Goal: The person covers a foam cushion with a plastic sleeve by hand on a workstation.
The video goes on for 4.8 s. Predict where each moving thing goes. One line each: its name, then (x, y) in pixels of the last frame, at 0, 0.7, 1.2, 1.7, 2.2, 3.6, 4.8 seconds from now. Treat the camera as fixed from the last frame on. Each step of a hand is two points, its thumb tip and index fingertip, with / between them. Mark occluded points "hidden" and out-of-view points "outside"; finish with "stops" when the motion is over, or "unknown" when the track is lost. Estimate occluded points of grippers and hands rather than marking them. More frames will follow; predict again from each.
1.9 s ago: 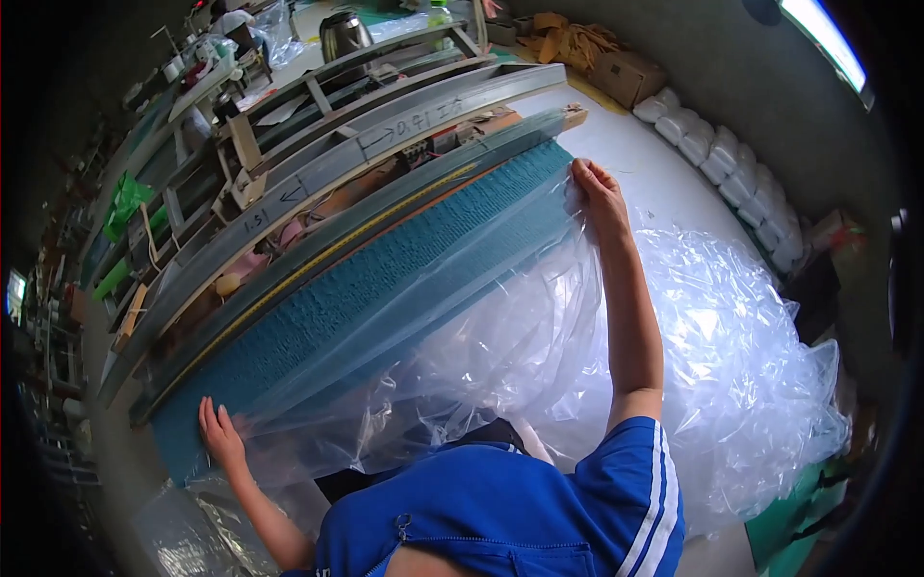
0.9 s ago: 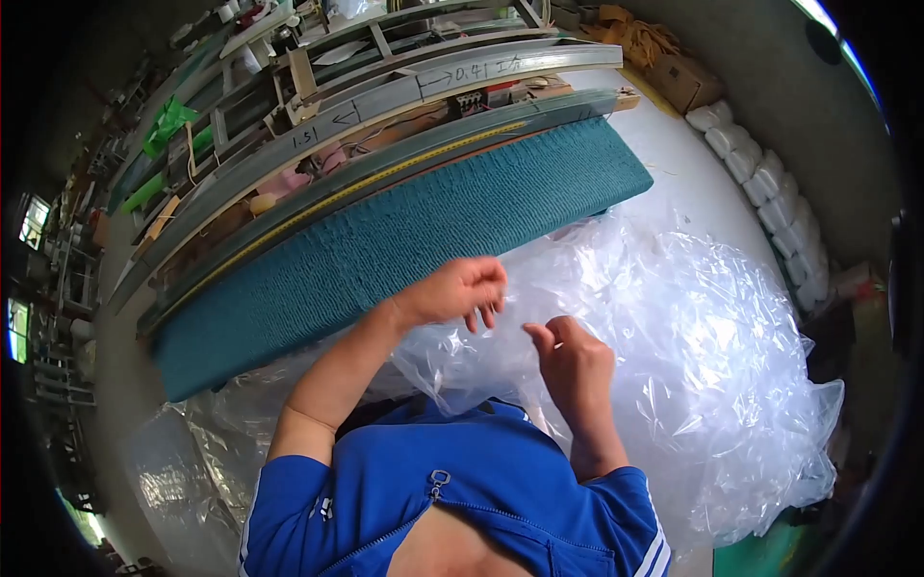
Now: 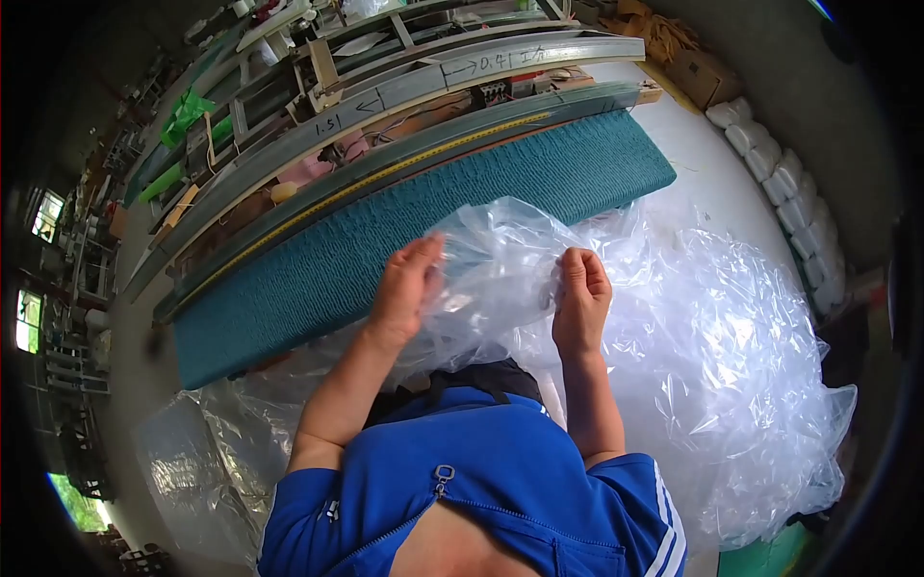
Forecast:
clear plastic sleeve: (494, 281) (493, 288) (490, 298) (482, 320) (477, 321) (461, 285) (351, 247)
left hand: (436, 241)/(433, 265) (454, 215)/(456, 246) (442, 257)/(439, 247) (470, 403)/(465, 379) (457, 391)/(453, 380) (265, 338)/(267, 340) (215, 253)/(213, 267)
right hand: (575, 252)/(561, 262) (571, 240)/(564, 249) (528, 236)/(500, 193) (466, 253)/(449, 247) (450, 273)/(433, 274) (557, 144)/(553, 160) (451, 129)/(470, 128)

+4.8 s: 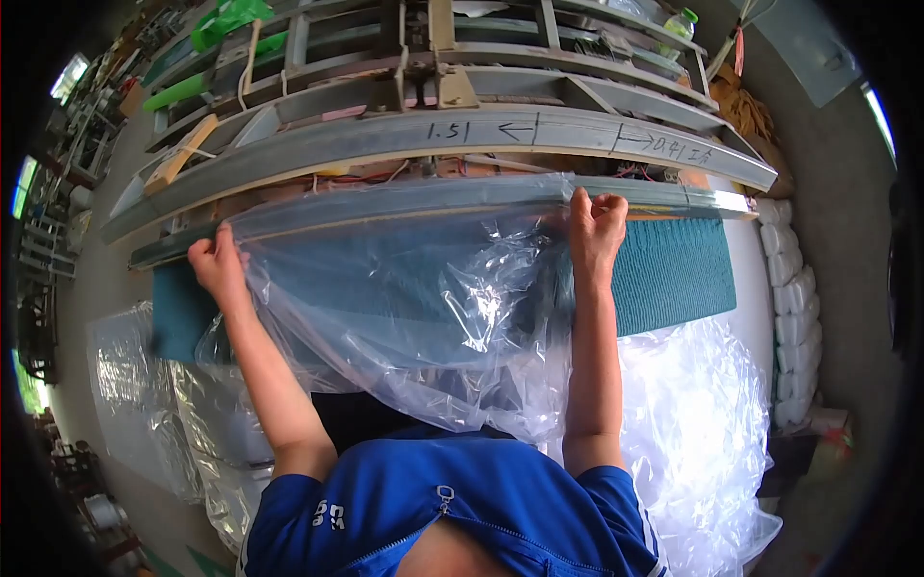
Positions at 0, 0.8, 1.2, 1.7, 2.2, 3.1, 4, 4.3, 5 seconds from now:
clear plastic sleeve: (419, 296) (431, 348) (451, 398) (525, 378) (509, 358) (406, 396) (353, 393) (316, 398) (284, 383)
left hand: (223, 225)/(217, 241) (164, 326)/(175, 335) (168, 352)/(179, 357) (280, 307)/(274, 317) (274, 320)/(267, 324) (306, 451)/(311, 418) (194, 323)/(187, 311) (173, 367)/(185, 363) (150, 360)/(128, 368)
right hand: (584, 192)/(602, 201) (613, 252)/(623, 242) (658, 312)/(647, 306) (738, 290)/(726, 297) (803, 333)/(810, 321) (556, 394)/(560, 374) (623, 376)/(625, 371) (360, 327)/(383, 284) (337, 255)/(360, 251)

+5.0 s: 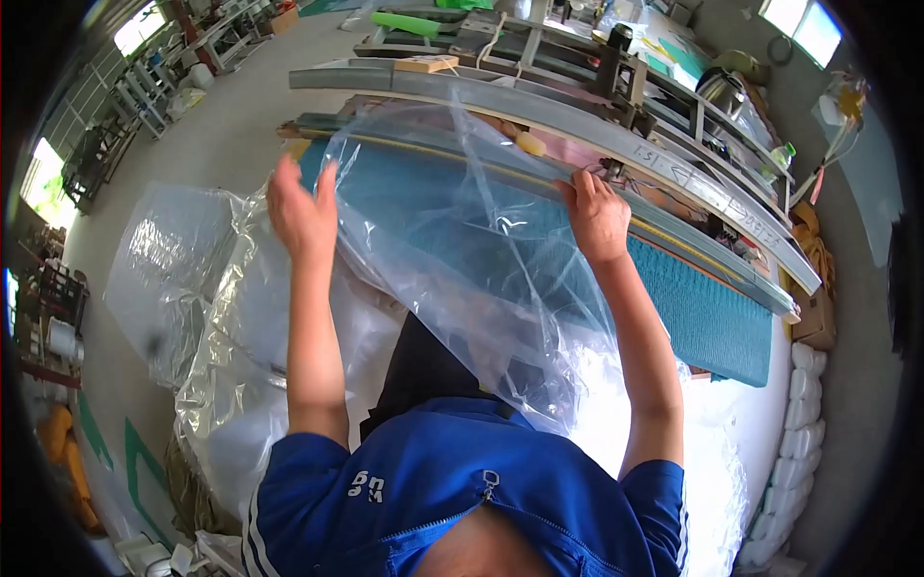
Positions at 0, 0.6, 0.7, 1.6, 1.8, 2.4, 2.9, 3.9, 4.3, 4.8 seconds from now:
clear plastic sleeve: (469, 252) (471, 280) (467, 286) (476, 289) (478, 282) (547, 287) (546, 290) (548, 315) (556, 319) (613, 368)
left hand: (334, 170)/(298, 163) (373, 259)/(382, 264) (360, 263)/(367, 265) (451, 349)/(457, 332) (495, 345)/(501, 336) (433, 286)/(445, 285) (480, 322)/(487, 346) (408, 320)/(438, 302) (506, 342)/(523, 339) (518, 329)/(519, 337)
right hand: (562, 186)/(580, 191) (581, 231)/(590, 240) (580, 233)/(588, 241) (614, 407)/(646, 380) (586, 388)/(598, 367) (703, 213)/(707, 213) (622, 297)/(659, 266) (678, 250)/(687, 264) (628, 371)/(645, 367) (752, 355)/(737, 353)

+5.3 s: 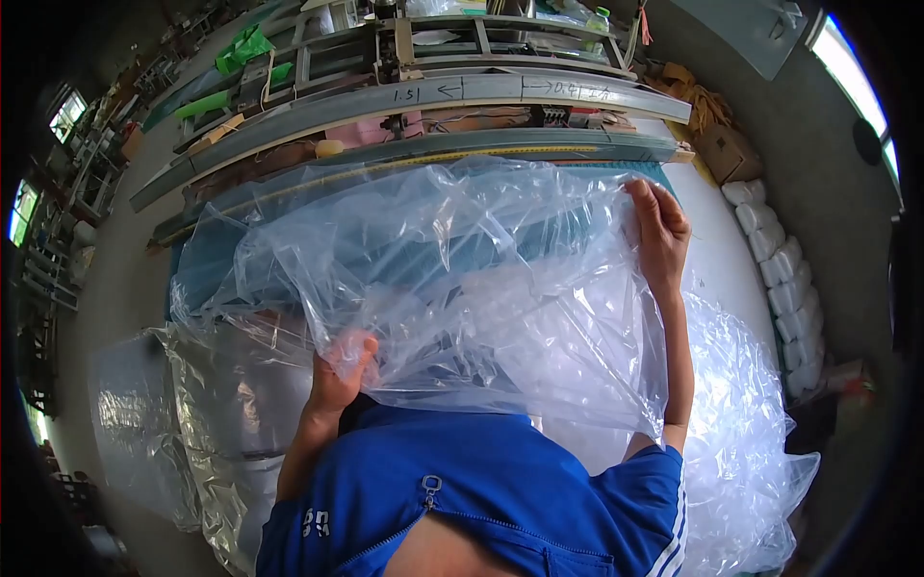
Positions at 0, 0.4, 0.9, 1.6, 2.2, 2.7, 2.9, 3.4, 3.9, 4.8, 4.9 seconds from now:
clear plastic sleeve: (462, 281) (513, 279) (540, 278) (417, 323) (418, 362) (408, 344) (409, 343) (416, 365) stops
clear plastic sleeve: hidden hidden hidden hidden (235, 457) (235, 457) (234, 457) (213, 450) (190, 393) (284, 330) (289, 329)
left hand: (370, 345)/(372, 343) (275, 363)/(270, 357) (414, 342)/(410, 317) (192, 323)/(192, 320) (272, 467)/(269, 466) (233, 477)/(237, 485) (238, 484)/(241, 486) (185, 451)/(187, 450) (123, 341)/(127, 339) (187, 273)/(173, 274) (193, 268)/(178, 265)
right hand: (637, 188)/(626, 186) (730, 315)/(731, 313) (625, 225)/(630, 200) (525, 190)/(540, 179) (406, 230)/(410, 231) (350, 241)/(371, 243) (355, 238)/(375, 240) (297, 392)/(291, 390) (212, 365)/(218, 359) (594, 166)/(594, 153) (637, 184)/(639, 177)

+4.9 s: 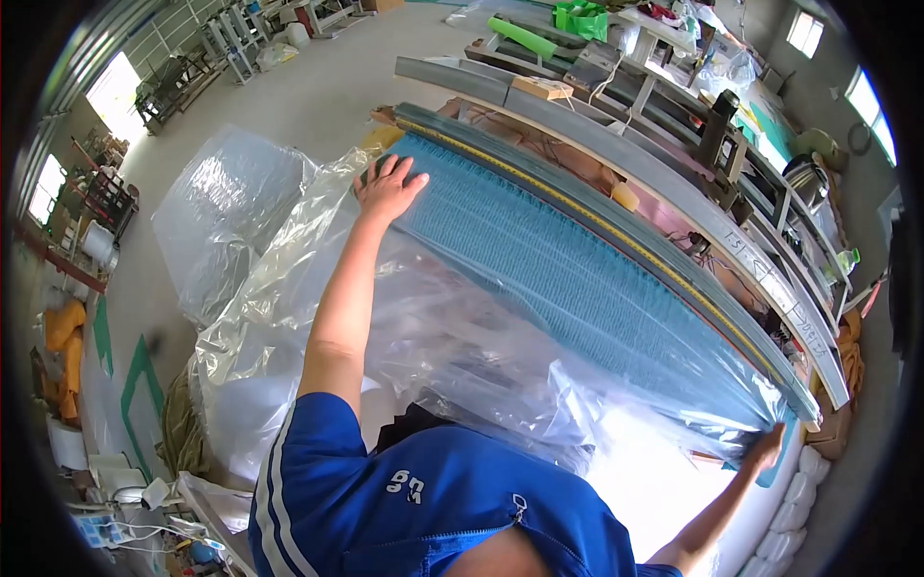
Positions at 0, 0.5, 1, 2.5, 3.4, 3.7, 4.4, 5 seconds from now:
clear plastic sleeve: (462, 303) (540, 334) (584, 394) (634, 403) (662, 425) (669, 423) (578, 370) (587, 355)
left hand: (425, 179)/(407, 159) (472, 188)/(466, 169) (579, 351)/(597, 326) (595, 261)/(583, 261) (667, 342)/(661, 337) (673, 339)/(666, 335) (587, 272)/(579, 254) (404, 163)/(398, 154)
right hand: (774, 424)/(779, 418) (678, 467)/(688, 449) (678, 503)/(684, 492) (786, 428)/(782, 430) (754, 463)/(754, 469) (759, 464)/(759, 460) (771, 437)/(782, 429) (777, 413)/(780, 410)

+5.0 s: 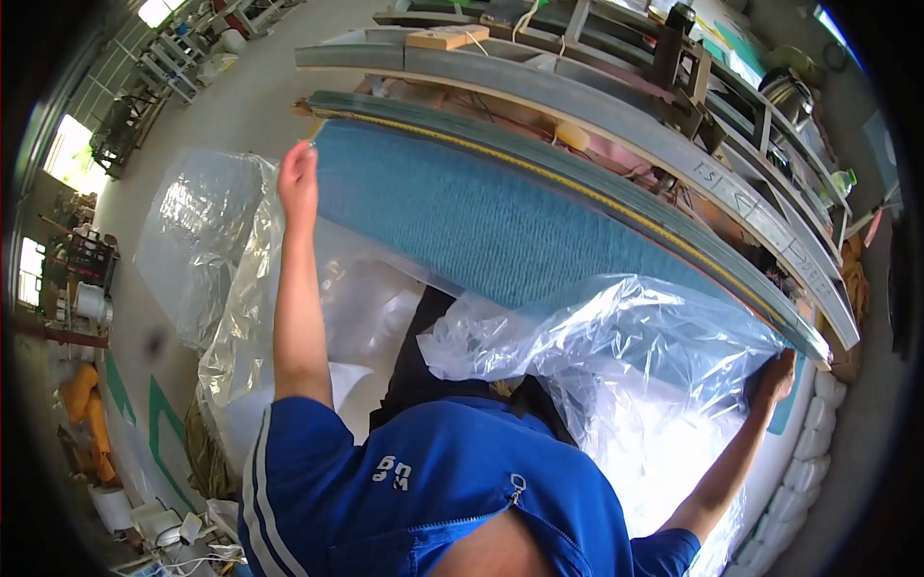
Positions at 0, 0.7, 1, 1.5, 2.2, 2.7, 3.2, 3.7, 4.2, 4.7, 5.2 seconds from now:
clear plastic sleeve: (556, 317) (505, 319) (507, 318) (428, 300) (488, 320) (492, 316) (493, 328) (605, 376) (687, 358) (651, 325) (544, 256)
left hand: (318, 158)/(312, 149) (268, 245)/(266, 233) (323, 277)/(335, 258) (146, 170)/(149, 166) (344, 170)/(336, 153) (375, 166)/(368, 161) (384, 159)/(386, 148) (360, 141)/(361, 137) (232, 108)/(237, 104) (299, 120)/(299, 118) (328, 103)/(323, 99)
right hand: (783, 356)/(785, 351) (787, 351)/(789, 349) (782, 353)/(789, 348) (787, 347)/(791, 339) (801, 428)/(799, 425) (802, 443)/(801, 439) (804, 478)/(801, 473) (797, 496)/(803, 484) (862, 409)/(858, 405) (826, 358)/(823, 359) (811, 349)/(817, 343)

